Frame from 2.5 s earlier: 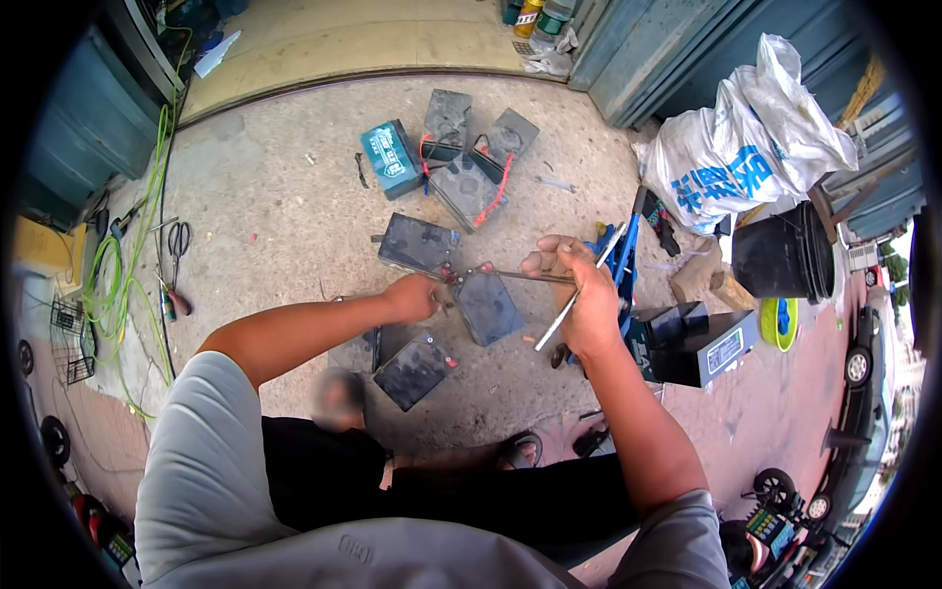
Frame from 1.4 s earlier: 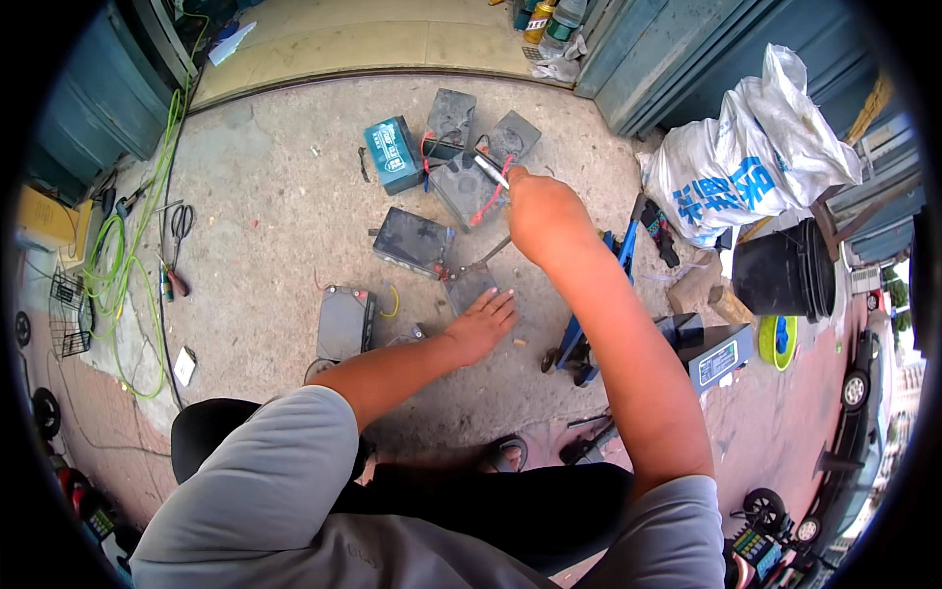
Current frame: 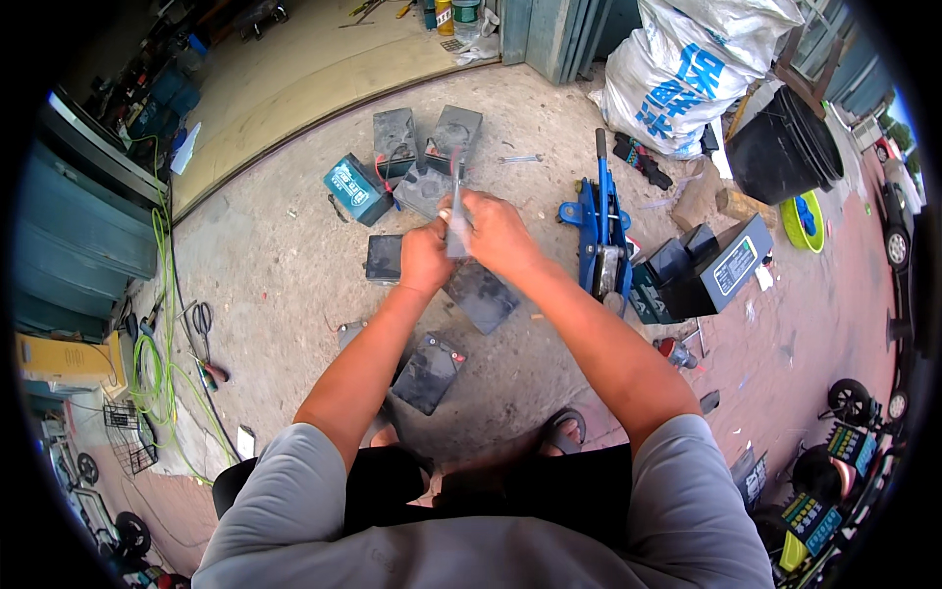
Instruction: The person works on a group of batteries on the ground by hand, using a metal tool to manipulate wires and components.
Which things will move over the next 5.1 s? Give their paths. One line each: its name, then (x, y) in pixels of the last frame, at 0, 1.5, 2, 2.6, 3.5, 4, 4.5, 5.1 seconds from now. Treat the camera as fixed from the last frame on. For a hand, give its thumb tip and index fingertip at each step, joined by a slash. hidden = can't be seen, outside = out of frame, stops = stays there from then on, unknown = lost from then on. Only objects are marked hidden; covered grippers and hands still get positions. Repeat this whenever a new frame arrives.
metal T-handle socket wrench: (456, 214) (497, 188) (576, 133) (518, 181) (456, 221) (454, 223) (435, 241) (437, 239)
left hand: (461, 235)/(452, 234) (471, 259)/(462, 250) (492, 222)/(488, 204) (405, 273)/(410, 253) (439, 276)/(418, 231) stops
right hand: (449, 215)/(455, 207) (479, 182)/(478, 179) (566, 105)/(557, 107) (537, 121)/(497, 143) (457, 161)/(470, 207) (453, 163)/(467, 210) (411, 205)/(447, 249) (424, 193)/(454, 238)

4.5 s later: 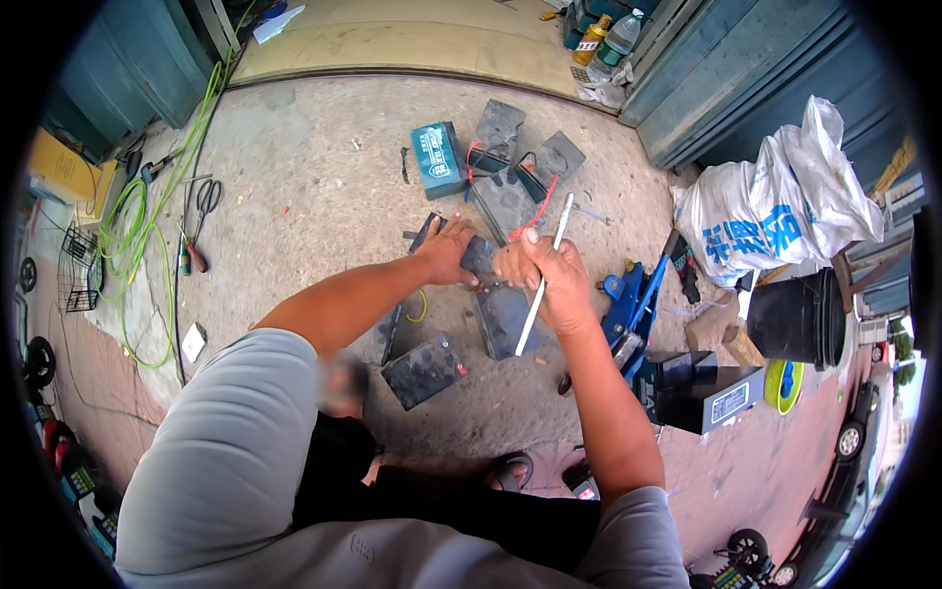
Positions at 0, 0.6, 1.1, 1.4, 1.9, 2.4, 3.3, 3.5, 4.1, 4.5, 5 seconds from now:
metal T-handle socket wrench: (536, 272) (537, 270) (542, 275) (554, 255) (526, 221) (504, 218) (492, 210) (503, 209) (537, 224) (555, 225) (572, 257)
right hand: (534, 227)/(539, 283) (549, 222)/(551, 277) (545, 227)/(546, 278) (565, 204)/(544, 224) (514, 204)/(513, 190) (499, 215)/(508, 187) (495, 225)/(500, 212) (499, 227)/(503, 215) (547, 210)/(549, 187) (589, 217)/(563, 187) (597, 214)/(570, 204)

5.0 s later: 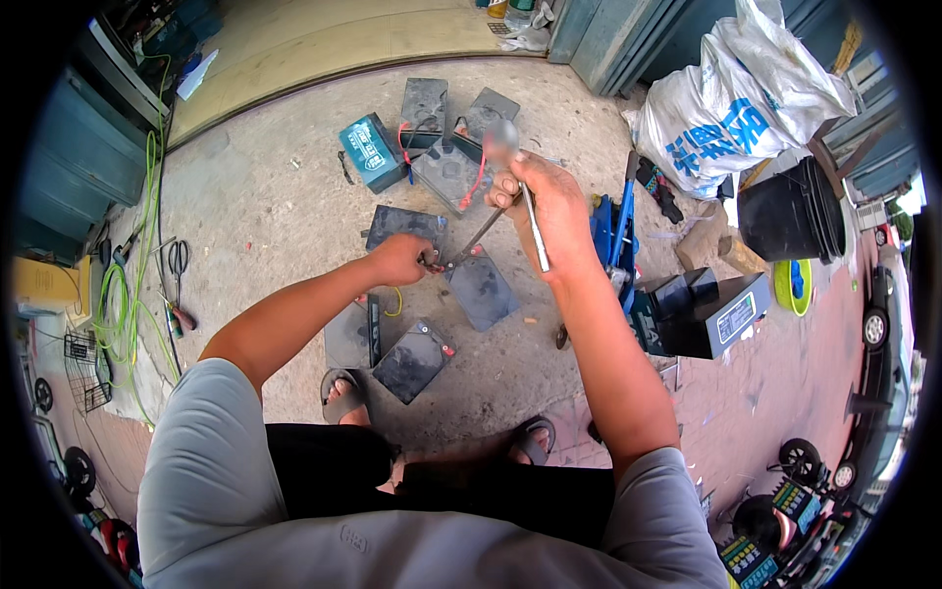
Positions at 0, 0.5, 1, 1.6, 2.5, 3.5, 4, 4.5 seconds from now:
metal T-handle socket wrench: (505, 208) (495, 217) (497, 217) (514, 218) (441, 223) (462, 212) (470, 218) (465, 227)
left hand: (421, 273)/(425, 261) (437, 286)/(431, 284) (443, 287)/(445, 276) (443, 289)/(447, 275) (438, 287)/(436, 282) (447, 248)/(449, 245) (471, 255)/(468, 242) (464, 247)/(463, 239)
right hand: (517, 156)/(489, 155) (503, 170)/(477, 170) (504, 173)/(480, 173) (533, 170)/(516, 171) (397, 210)/(410, 197) (449, 217)/(452, 200) (462, 177)/(454, 181) (410, 221)/(436, 215)

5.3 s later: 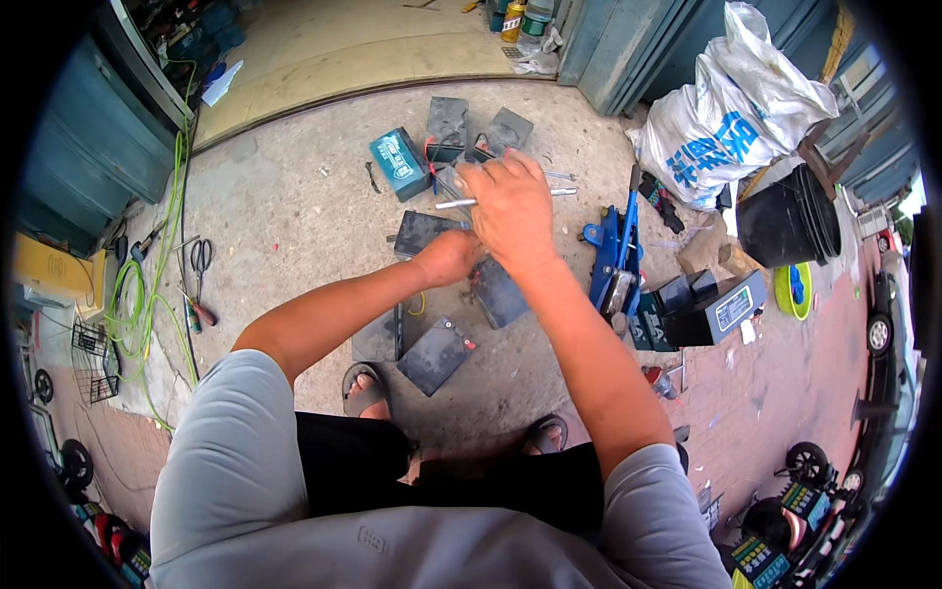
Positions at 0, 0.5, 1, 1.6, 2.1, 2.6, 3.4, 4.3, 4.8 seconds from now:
metal T-handle socket wrench: (499, 206) (486, 213) (479, 209) (482, 203) (489, 202) (580, 165) (582, 228) (553, 254) (544, 248)
short dark battery connector wire: hidden hidden hidden hidden hidden (481, 263) (496, 208) (508, 234) (500, 240)
left hand: (484, 250)/(486, 243) (489, 257)/(478, 252) (475, 251)/(472, 250) (477, 253)/(471, 243) (481, 282)/(468, 268) (491, 255)/(488, 248) (509, 202)/(512, 196) (510, 227)/(519, 214) (510, 227)/(510, 229)
right hand: (469, 186)/(468, 177) (470, 183)/(472, 187) (462, 211)/(475, 179) (476, 212)/(475, 202) (479, 207)/(474, 203) (584, 132)/(572, 129) (561, 190)/(556, 194) (518, 227)/(522, 222) (513, 241)/(516, 225)

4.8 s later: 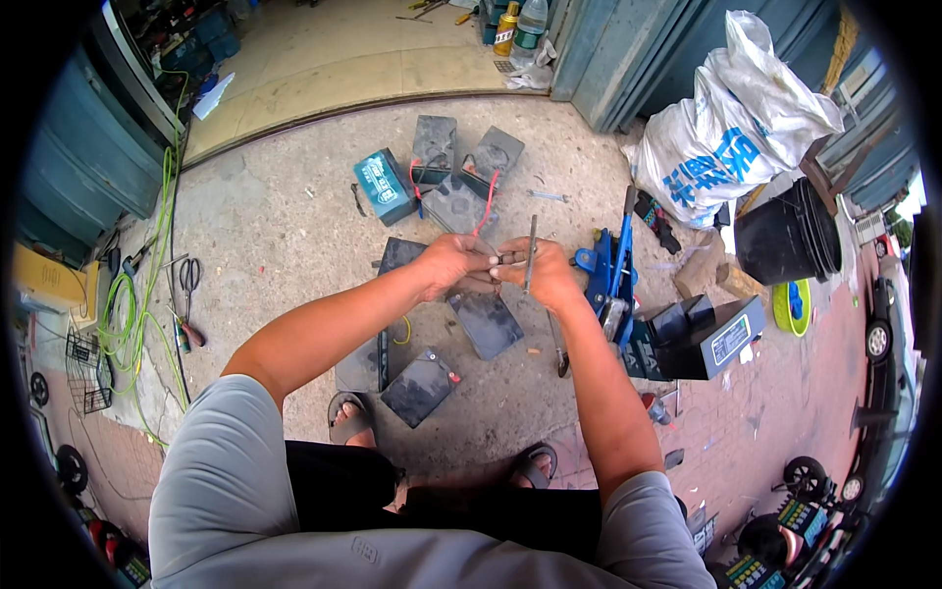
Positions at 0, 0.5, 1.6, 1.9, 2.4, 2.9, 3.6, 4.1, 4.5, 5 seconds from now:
metal T-handle socket wrench: (531, 280) (537, 287) (527, 296) (529, 294) (525, 282) (532, 290) (529, 295) (509, 330) (537, 284) (548, 291)
short dark battery connector wire: (486, 271) (490, 274) (490, 276) (491, 276) (488, 279) (488, 277) (488, 282) (422, 305) (391, 292) (330, 307)
left hand: (496, 258)/(496, 260) (493, 261)/(493, 263) (492, 273)/(492, 275) (490, 274)/(492, 272) (486, 270)/(492, 270) (483, 268)/(489, 268) (486, 276)/(493, 276) (432, 297)/(435, 293) (406, 278)/(415, 267) (357, 288)/(367, 281)
right hand: (499, 273)/(502, 255) (495, 274)/(500, 260) (495, 285)/(498, 269) (494, 283)/(502, 266) (493, 282)/(504, 272) (497, 274)/(497, 267) (498, 276)/(501, 271) (488, 303)/(482, 309) (520, 256)/(518, 259) (542, 284)/(537, 277)

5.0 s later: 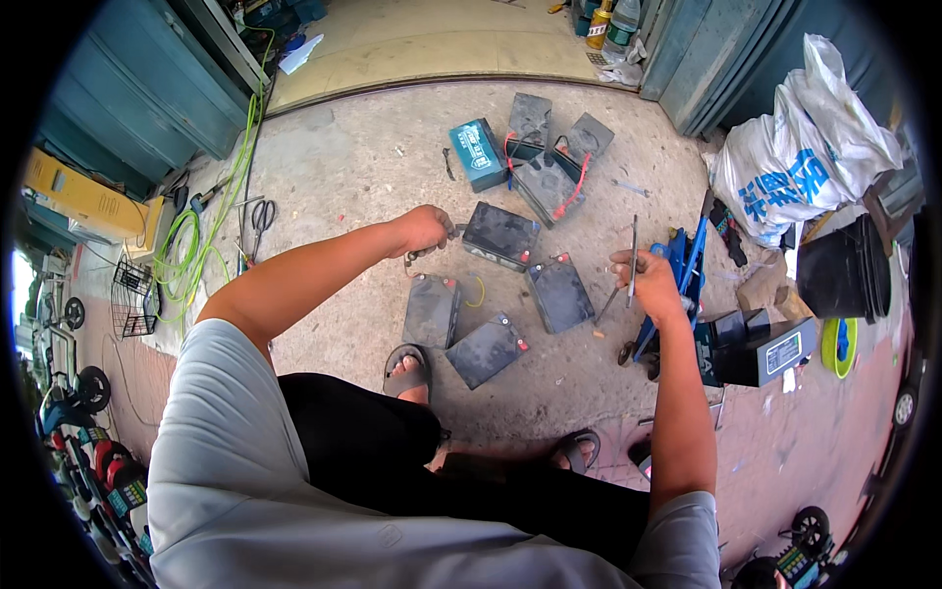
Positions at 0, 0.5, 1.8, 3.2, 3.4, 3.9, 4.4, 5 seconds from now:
metal T-handle socket wrench: (626, 275) (642, 230) (424, 232) (423, 237) (433, 236) (456, 250) (463, 240) (527, 251)
short dark battery connector wire: (422, 252) (472, 335) (469, 389) stops
left hand: (443, 244)/(452, 240) (480, 346)/(488, 338) (442, 277)/(447, 265) (437, 269)/(435, 264) (439, 267)/(437, 251) (452, 284)/(449, 268) (454, 285)/(454, 274) (430, 298)/(428, 283)
right hand: (622, 267)/(617, 261) (643, 219)/(635, 229) (407, 234)/(408, 229) (414, 251)/(422, 238) (423, 246)/(427, 235) (427, 251)/(432, 246) (440, 236)/(433, 229) (583, 214)/(564, 204)

